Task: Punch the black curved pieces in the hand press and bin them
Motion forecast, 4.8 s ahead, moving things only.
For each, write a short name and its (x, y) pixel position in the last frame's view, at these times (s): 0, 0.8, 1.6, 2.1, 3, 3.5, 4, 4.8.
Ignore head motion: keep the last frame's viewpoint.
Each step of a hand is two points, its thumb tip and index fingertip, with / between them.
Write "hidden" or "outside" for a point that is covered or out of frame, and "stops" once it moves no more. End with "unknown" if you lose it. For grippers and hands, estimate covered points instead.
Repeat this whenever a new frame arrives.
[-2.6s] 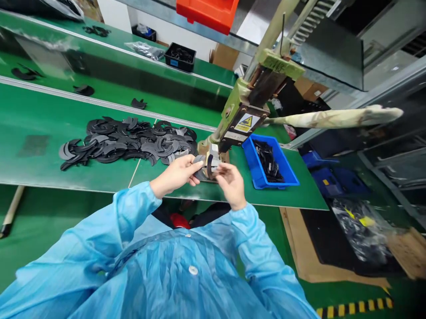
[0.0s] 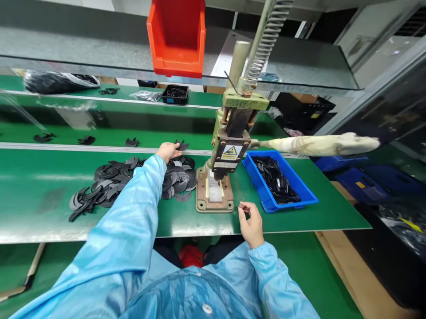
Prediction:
tape-wrapped press lever: (319, 144) (319, 144) (319, 144) (319, 144) (319, 144) (289, 176) (259, 182) (261, 179)
black curved piece with strap: (181, 146) (165, 149) stops
thin black strap: hidden hidden (277, 182) (217, 216) (202, 189) (211, 183) (209, 183) (213, 185)
left hand: (182, 144)/(180, 148) (184, 214)/(183, 212) (186, 217)/(184, 219) (206, 230)/(206, 214) (199, 193)/(199, 191) (206, 186)/(211, 185) (200, 187)/(204, 184) (161, 178)/(155, 176)
right hand: (241, 210)/(240, 205) (270, 191)/(270, 188) (272, 181)/(275, 180) (228, 213)/(223, 214) (267, 194)/(265, 182) (296, 196)/(287, 188) (255, 214)/(261, 222) (253, 210)/(258, 214)

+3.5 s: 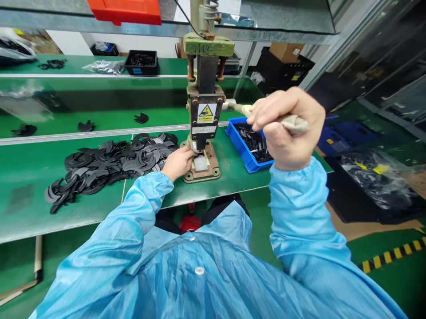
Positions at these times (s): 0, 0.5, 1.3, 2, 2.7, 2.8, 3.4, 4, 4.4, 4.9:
tape-wrapped press lever: (261, 114) (239, 136) (240, 133) (243, 135) (242, 134) (243, 132) (239, 131) stops
black curved piece: hidden hidden (141, 156) (195, 157) (195, 157) (196, 157) hidden hidden hidden hidden
black curved piece: hidden hidden hidden hidden hidden hidden (140, 158) (154, 150) (188, 151) (190, 154)
left hand: (192, 156)/(198, 155) (186, 158)/(190, 155) (144, 156)/(139, 155) (197, 150)/(190, 152) (199, 152)/(195, 151) (200, 151)/(196, 150) (145, 158)/(139, 155) (160, 150)/(153, 157) (195, 152)/(189, 153) (195, 152)/(187, 154)
right hand: (267, 130)/(261, 131) (236, 167)/(243, 173) (235, 164)/(240, 167) stops

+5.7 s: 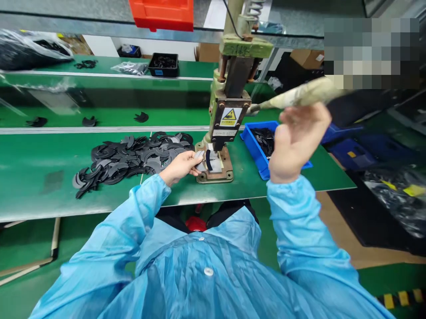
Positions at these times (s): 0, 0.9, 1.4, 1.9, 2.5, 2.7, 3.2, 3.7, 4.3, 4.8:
tape-wrapped press lever: (303, 95) (317, 95) stops
thin black strap: (208, 160) (210, 184) (213, 188) hidden hidden hidden hidden hidden hidden hidden
black curved piece: (201, 164) (194, 199) (218, 204) (194, 144) (183, 118) stops
black curved piece: (200, 158) (201, 178) (207, 184) hidden hidden hidden hidden hidden hidden hidden
thin black strap: hidden hidden hidden hidden hidden hidden (271, 161) (278, 151) (217, 196) (216, 195)
left hand: (207, 158)/(198, 161) (209, 179)/(199, 181) (210, 182)/(200, 184) (192, 145)/(184, 148) (175, 129)/(173, 137) (189, 169)/(185, 180) (195, 187)/(190, 194) (195, 186)/(189, 194) (212, 203)/(212, 190) (215, 197)/(211, 194)
right hand: (275, 134)/(302, 105) (211, 187)/(210, 183) (213, 193)/(211, 190) (239, 178)/(238, 173) (239, 179)/(234, 178) (245, 176)/(239, 176) (267, 157)/(271, 153) (275, 154)/(277, 153) (219, 198)/(220, 195) (220, 197)/(213, 192)

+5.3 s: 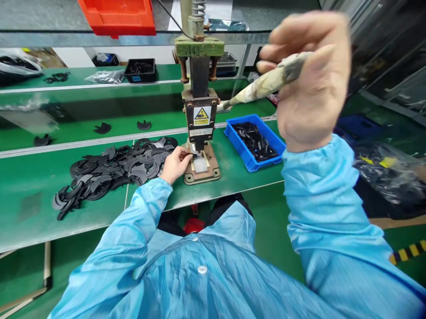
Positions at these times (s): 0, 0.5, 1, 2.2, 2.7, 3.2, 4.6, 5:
tape-wrapped press lever: (266, 84) (240, 129) (235, 136) (236, 137) (238, 136) (237, 135) (234, 136) (233, 135)
black curved piece: hidden hidden (165, 166) (176, 177) (193, 161) (194, 162) hidden hidden
black curved piece: hidden hidden hidden hidden hidden hidden (176, 155) (189, 154)
left hand: (192, 156)/(189, 155) (195, 159)/(197, 158) (166, 167)/(166, 164) (179, 181)/(176, 180) (197, 154)/(189, 155) (200, 155)/(192, 155) (182, 154)/(176, 157) (194, 154)/(188, 156)
right hand: (316, 55)/(285, 42) (243, 159)/(244, 163) (237, 168)/(239, 171) stops

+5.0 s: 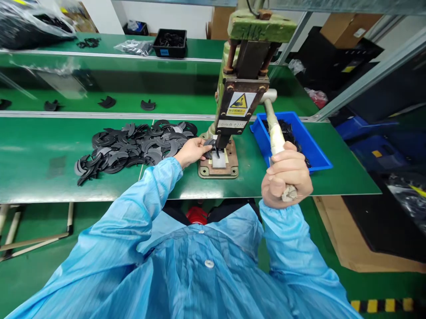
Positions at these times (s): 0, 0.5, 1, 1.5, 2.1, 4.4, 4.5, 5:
tape-wrapped press lever: (277, 137) (276, 137) (354, 70) stops
thin black strap: (218, 152) (218, 152) (212, 159) (215, 182) (211, 185) hidden hidden hidden
black curved piece: hidden hidden (200, 165) (201, 189) (202, 190) (156, 106) stops
black curved piece: (209, 146) (210, 148) (201, 155) (203, 176) (203, 181) hidden hidden hidden
thin black strap: hidden hidden hidden hidden hidden (291, 143) (292, 147) (238, 193)
left hand: (215, 148)/(207, 149) (217, 149)/(209, 149) (208, 156)/(199, 162) (212, 179)/(200, 182) (206, 180)/(195, 173) (193, 182)/(192, 185) (193, 183)/(192, 185) (215, 195)/(218, 179)
right hand: (275, 178)/(273, 181) (275, 179)/(273, 182) (256, 147)/(265, 133) (210, 183)/(211, 181) (209, 190)/(208, 189) (284, 139)/(283, 143) (292, 148)/(292, 150) (236, 191)/(232, 196)

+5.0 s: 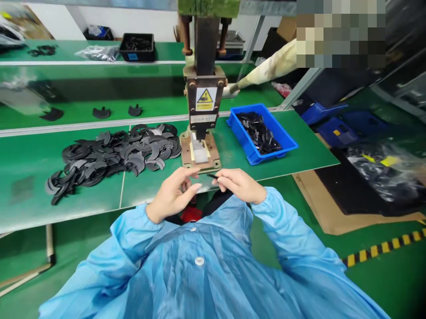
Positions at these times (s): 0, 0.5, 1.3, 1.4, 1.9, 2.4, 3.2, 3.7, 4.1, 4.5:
tape-wrapped press lever: (280, 62) (280, 62) (280, 62) (293, 53) (249, 116) (241, 123) (241, 123) (243, 124) stops
thin black strap: (212, 176) (200, 188) (191, 148) (194, 144) (200, 145) stops
black curved piece: hidden hidden hidden hidden hidden hidden hidden (155, 146) (166, 151) (187, 143)
left hand: (198, 187)/(200, 172) (199, 194)/(204, 186) (192, 150)/(188, 148) (192, 146)/(190, 145) (196, 149)/(198, 149) (149, 163)/(153, 156) (161, 161)/(159, 151) (157, 151)/(152, 146) (165, 149)/(167, 147) (191, 146)/(184, 148)
right hand: (217, 179)/(215, 186) (207, 188)/(205, 195) (278, 95)/(281, 73) (297, 67)/(296, 30) (242, 142)/(247, 148) (239, 159)/(241, 162) stops

